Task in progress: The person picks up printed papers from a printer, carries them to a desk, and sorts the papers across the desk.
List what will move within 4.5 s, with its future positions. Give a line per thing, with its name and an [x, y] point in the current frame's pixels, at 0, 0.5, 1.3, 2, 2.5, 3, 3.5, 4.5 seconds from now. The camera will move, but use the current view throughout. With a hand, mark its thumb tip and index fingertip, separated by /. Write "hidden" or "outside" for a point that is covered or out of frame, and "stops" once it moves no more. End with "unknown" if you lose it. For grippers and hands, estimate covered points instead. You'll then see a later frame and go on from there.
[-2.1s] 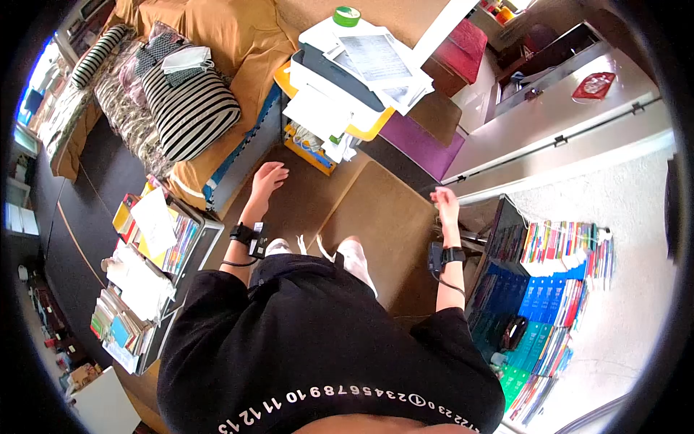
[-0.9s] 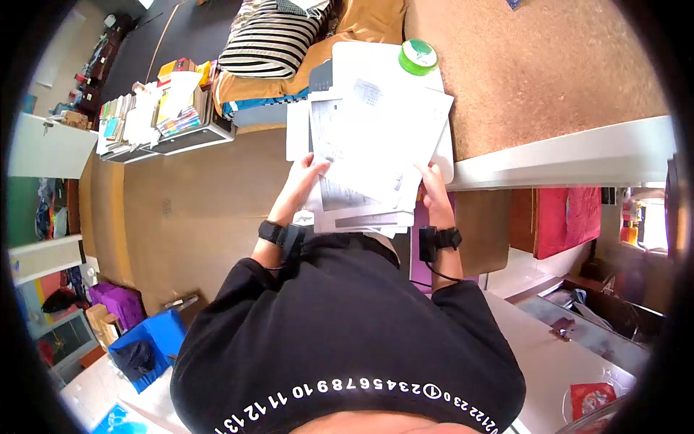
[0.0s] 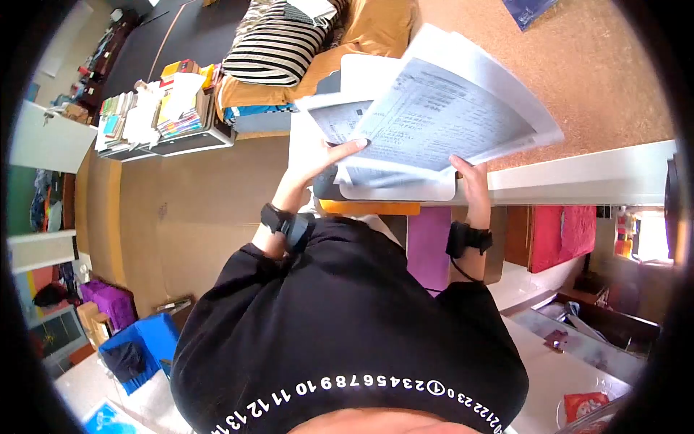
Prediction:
stack of printed papers: [434, 114] [452, 100] [419, 109] [419, 116] [421, 102] [417, 109] [413, 111] [414, 117]
left hand: [361, 143]/[354, 114] [395, 131]/[380, 113] [375, 138]/[358, 112] [368, 113]/[361, 93] [372, 113]/[368, 100] [375, 113]/[359, 82] [380, 110]/[373, 87] [385, 147]/[382, 138]
right hand: [449, 158]/[459, 137] [467, 127]/[477, 112] [455, 133]/[458, 112] [443, 133]/[445, 116] [446, 135]/[447, 120] [454, 124]/[456, 108] [451, 121]/[452, 108] [435, 138]/[436, 131]

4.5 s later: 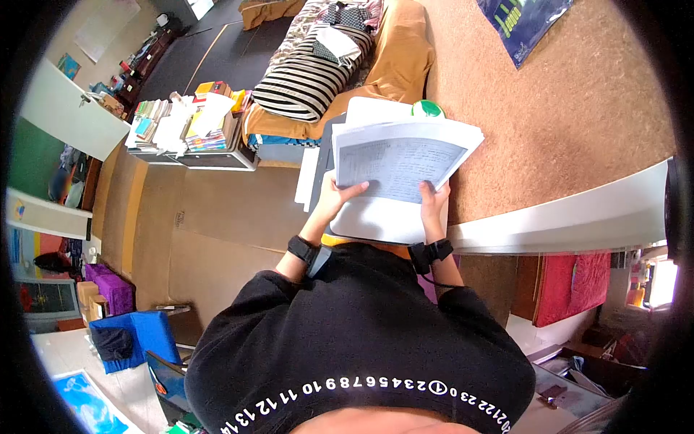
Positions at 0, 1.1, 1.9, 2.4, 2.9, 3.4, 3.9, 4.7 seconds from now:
stack of printed papers: [401, 158] [376, 150] [159, 300] [157, 352] [179, 402] [202, 410] [207, 404] [228, 410]
white paper sheet: hidden hidden hidden hidden hidden hidden [206, 397] [179, 382]
left hand: [367, 186]/[366, 177] [353, 199]/[351, 203] [173, 321]/[173, 314] [169, 364]/[171, 361] [189, 407]/[191, 405] [209, 411]/[213, 408] [222, 407]/[221, 402] [228, 403]/[227, 398]
right hand: [420, 181]/[424, 173] [404, 187]/[409, 182] [173, 280]/[174, 275] [150, 326]/[151, 324] [165, 381]/[164, 377] [186, 395]/[182, 391] [179, 387]/[179, 382] [158, 374]/[154, 373]

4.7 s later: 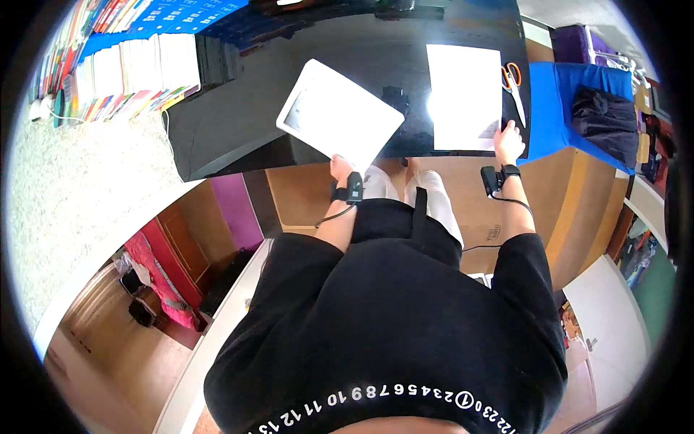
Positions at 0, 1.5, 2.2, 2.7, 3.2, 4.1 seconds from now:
stack of printed papers: [338, 116] [332, 123] [335, 120] [325, 120] [292, 121] [257, 127]
printed paper sheet: hidden [312, 128] [318, 123] [342, 114] [382, 106] [346, 117]
gray printed paper sheet: hidden hidden hidden hidden [293, 121] [257, 127]
left hand: [333, 154]/[340, 152] [292, 144]/[293, 151] [293, 141]/[295, 142] [292, 141]/[294, 139] [256, 149]/[260, 152] [217, 149]/[222, 152]
right hand: [501, 129]/[511, 126] [391, 139]/[401, 139] [403, 134]/[405, 137] [412, 139]/[412, 136] [458, 142]/[461, 134] [414, 153]/[414, 150]

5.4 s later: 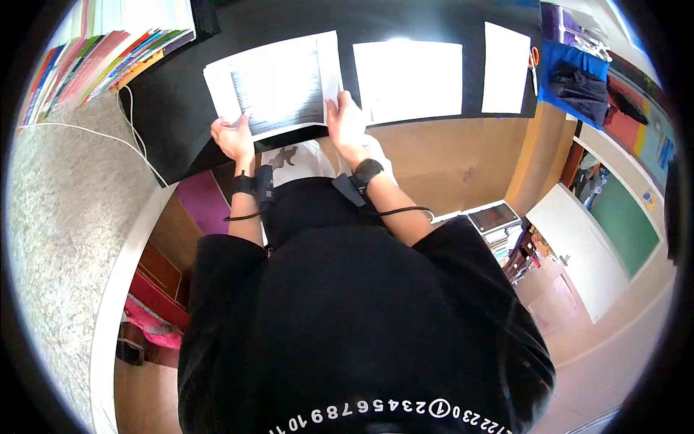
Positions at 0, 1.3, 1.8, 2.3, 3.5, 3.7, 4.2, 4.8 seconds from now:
stack of printed papers: [278, 87] [282, 89] [228, 110] [263, 95] [272, 91] [274, 89] [269, 91] [267, 94]
gray printed paper sheet: [278, 87] [272, 90] [318, 80] [381, 60] [408, 74] [409, 75] [405, 80] [395, 82]
left hand: [247, 116]/[225, 120] [239, 114]/[219, 118] [254, 119]/[259, 108] [270, 108]/[270, 103] [220, 129]/[216, 131] [220, 129]/[217, 129] [222, 128]/[211, 117] [219, 129]/[217, 125]
right hand: [331, 102]/[339, 104] [324, 114]/[325, 105] [379, 110]/[378, 107] [419, 115]/[422, 109] [443, 121]/[443, 116] [443, 123]/[443, 117] [443, 129]/[442, 124] [439, 128]/[438, 122]

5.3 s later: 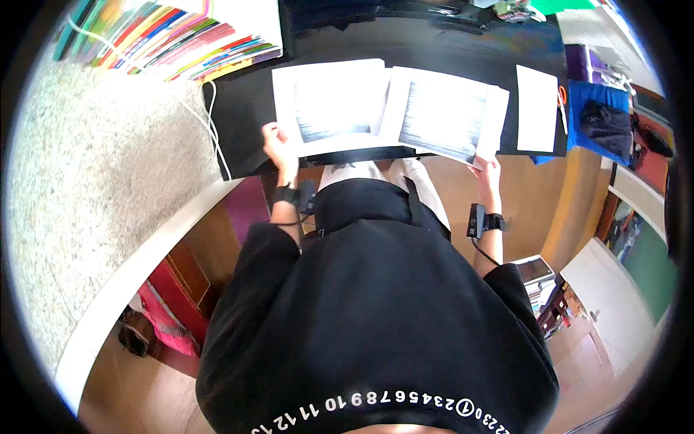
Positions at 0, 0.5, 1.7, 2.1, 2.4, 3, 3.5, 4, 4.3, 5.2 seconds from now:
stack of printed papers: [338, 115] [324, 113] stops
gray printed paper sheet: [442, 114] [438, 117] [416, 127] [415, 129] [409, 133] [417, 140] [467, 116] [520, 137] [518, 129] [534, 111]
gray printed paper sheet: [331, 101] [345, 73] [418, 123] [417, 124] [410, 131] [418, 138] [467, 113] [522, 134] [521, 127] [598, 126]
left hand: [280, 131]/[279, 127] [286, 118]/[290, 110] [364, 125]/[366, 118] [365, 124]/[365, 118] [365, 127]/[364, 119] [371, 131]/[373, 127] [381, 107]/[388, 97] [418, 110]/[424, 99] [427, 110]/[431, 104] [452, 72]/[460, 82]
right hand: [477, 154]/[476, 151] [470, 151]/[469, 147] [476, 162]/[470, 158] [491, 156]/[479, 150] [458, 157]/[456, 150] [466, 156]/[467, 151] [533, 153]/[533, 144] [579, 180]/[577, 167] [575, 177]/[578, 169] [605, 199]/[602, 187]

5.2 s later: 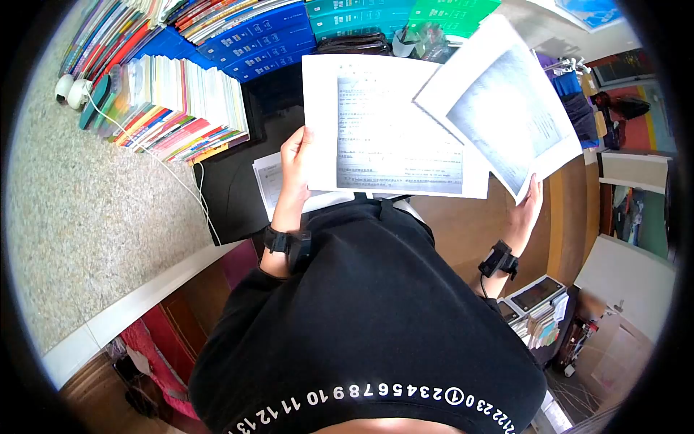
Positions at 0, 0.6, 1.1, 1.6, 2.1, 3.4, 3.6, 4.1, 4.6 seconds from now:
gray printed paper sheet: [393, 128] [400, 131] [404, 171] [426, 200] [435, 209] [458, 210] [461, 211] [470, 218] [478, 206]
gray printed paper sheet: [502, 111] [511, 110] [437, 135] [433, 194] [439, 198] [464, 205] [466, 207] [475, 215] [482, 203]
printed paper sheet: [271, 184] [271, 184] [271, 184] [271, 184] [307, 181] [315, 164] [341, 156] [377, 159] [375, 150]
left hand: [309, 128]/[325, 132] [314, 130]/[331, 134] [348, 146]/[361, 149] [360, 183]/[371, 184] [283, 201]/[272, 202] [288, 183]/[285, 176] [315, 174]/[314, 168] [348, 177]/[345, 177] [358, 175]/[340, 177]
right hand: [536, 175]/[531, 166] [528, 175]/[524, 166] [498, 187]/[491, 176] [484, 213]/[484, 201] [481, 212]/[487, 200] [492, 232]/[499, 224] [494, 235]/[498, 227] [497, 241]/[504, 234] [507, 223]/[512, 218]

